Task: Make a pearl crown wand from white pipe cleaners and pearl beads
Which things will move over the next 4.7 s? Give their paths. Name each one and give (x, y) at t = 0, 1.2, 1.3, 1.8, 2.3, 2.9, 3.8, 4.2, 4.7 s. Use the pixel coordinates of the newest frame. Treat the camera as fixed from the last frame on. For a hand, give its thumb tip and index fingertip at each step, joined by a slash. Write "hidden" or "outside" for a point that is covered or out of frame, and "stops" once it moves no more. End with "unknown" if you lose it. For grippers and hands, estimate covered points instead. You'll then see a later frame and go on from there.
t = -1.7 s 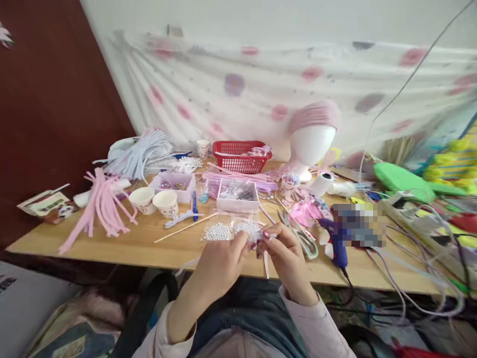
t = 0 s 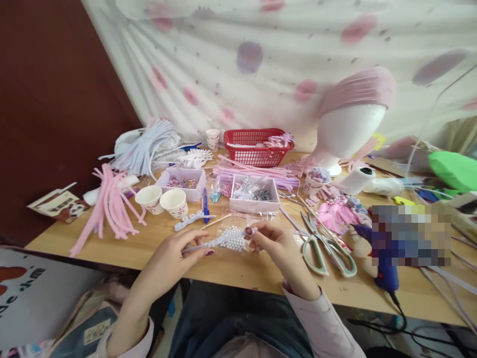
white looped and twisted pipe cleaner piece: (224, 240) (210, 230) (221, 233) (249, 210) (267, 214) (269, 222) (267, 232) (262, 232) (259, 229)
left hand: (211, 247)/(214, 235) (183, 230)/(192, 234) (197, 232)/(206, 236) (234, 216)/(239, 215) (258, 221)/(260, 222) (260, 229)/(267, 222) (250, 236)/(261, 226) (246, 237)/(250, 233) (238, 232)/(239, 230)
right hand: (246, 229)/(246, 234) (213, 229)/(217, 233) (218, 235)/(222, 241) (265, 217)/(259, 216) (273, 221)/(272, 222) (280, 220)/(278, 223) (286, 224)/(281, 229) (284, 225)/(282, 232) (279, 227)/(282, 236)

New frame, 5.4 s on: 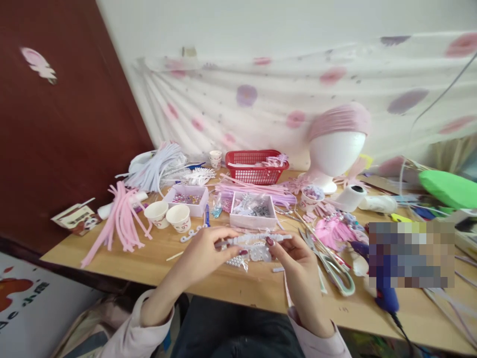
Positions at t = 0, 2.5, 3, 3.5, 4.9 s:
white looped and twisted pipe cleaner piece: (252, 239) hidden (221, 248) (226, 237) (201, 231)
long white pipe cleaner: hidden hidden hidden (293, 208) (277, 306)
right hand: (269, 238)/(274, 247) (289, 212)/(291, 209) (308, 190)/(297, 184) (293, 207)/(291, 196) (253, 274)/(272, 292)

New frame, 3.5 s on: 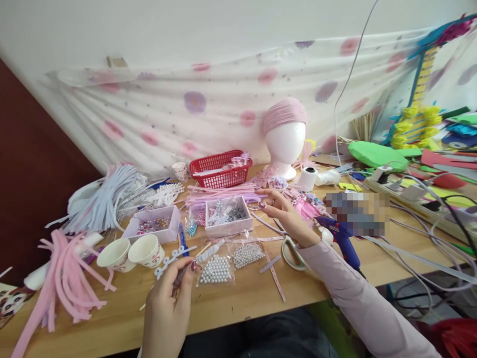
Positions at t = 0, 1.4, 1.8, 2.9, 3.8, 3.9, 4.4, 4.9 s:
white looped and twisted pipe cleaner piece: (203, 257) (171, 261) (120, 281) (233, 268) (230, 288) stops
long white pipe cleaner: (262, 204) (271, 308) (217, 198) (211, 220) stops
left hand: (192, 267)/(192, 264) (103, 233)/(110, 238) (118, 260)/(135, 255) (232, 262)/(241, 260) (246, 250)/(249, 266) (246, 247)/(244, 261) (251, 252)/(251, 259) (248, 276)/(255, 279)
right hand: (260, 204)/(257, 194) (236, 290)/(258, 301) (219, 192)/(226, 193) (277, 178)/(270, 212) (242, 214)/(224, 233) (234, 224)/(218, 242) (238, 234)/(231, 251) (250, 257)/(256, 270)

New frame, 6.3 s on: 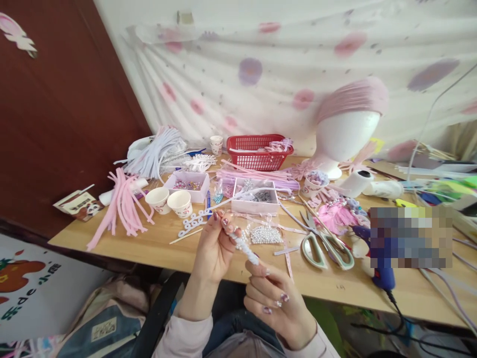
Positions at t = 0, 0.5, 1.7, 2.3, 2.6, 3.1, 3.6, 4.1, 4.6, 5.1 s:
white looped and twisted pipe cleaner piece: (240, 243) (234, 237) (244, 242) (235, 236) (231, 233) (236, 242) (229, 236) (228, 235) (217, 235) (224, 240)
left hand: (225, 213)/(221, 215) (212, 217)/(212, 217) (226, 212)/(224, 218) (218, 211)/(219, 214) (243, 236)/(242, 236) (244, 247)/(243, 252) (243, 237)/(240, 243) (236, 238)/(236, 240) (226, 233)/(222, 235) (233, 243)/(233, 241)
right hand: (254, 260)/(263, 279) (250, 252)/(246, 250) (249, 258)/(265, 274) (251, 250)/(248, 251) (257, 250)/(251, 250) (256, 263)/(255, 274) (255, 250)/(252, 248) (250, 261)/(244, 263) (259, 254)/(258, 250) (254, 258)/(248, 257)

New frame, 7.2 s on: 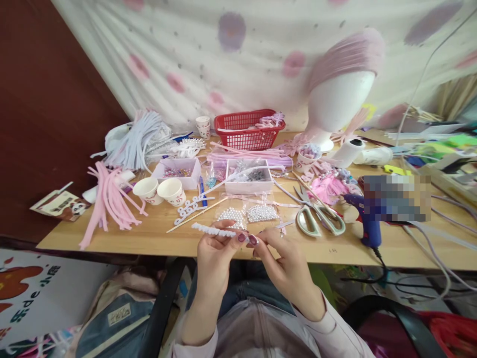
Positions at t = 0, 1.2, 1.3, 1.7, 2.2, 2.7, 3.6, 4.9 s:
left hand: (245, 233)/(232, 225) (242, 229)/(227, 233) (242, 229)/(226, 234) (242, 226)/(228, 230) (246, 231)/(231, 222) (243, 229)/(228, 224) (240, 231)/(222, 207) (225, 224)/(207, 212)
right hand: (255, 241)/(252, 253) (251, 236)/(248, 235) (251, 236)/(247, 235) (250, 240)/(245, 240) (257, 241)/(253, 248) (253, 246)/(248, 245) (252, 237)/(252, 240) (247, 239)/(247, 238)

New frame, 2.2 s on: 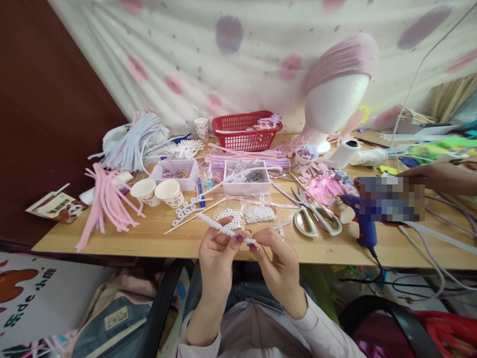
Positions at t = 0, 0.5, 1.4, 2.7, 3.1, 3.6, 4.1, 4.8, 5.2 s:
white looped and twisted pipe cleaner piece: (225, 230) (222, 229) (218, 234) (216, 228) (214, 228) (216, 230) (220, 232) (215, 233) (215, 239)
left hand: (243, 232)/(228, 222) (240, 230)/(226, 224) (237, 232)/(219, 208) (222, 225)/(204, 213) (221, 225)/(204, 222) (222, 227)/(206, 217) (237, 234)/(220, 222) (235, 231)/(218, 224) (236, 236)/(221, 229)
right hand: (254, 242)/(250, 249) (250, 246)/(245, 245) (249, 237)/(249, 241) (244, 240)/(244, 238) (244, 243)/(244, 241) (246, 241)/(244, 247) (252, 238)/(248, 238) stops

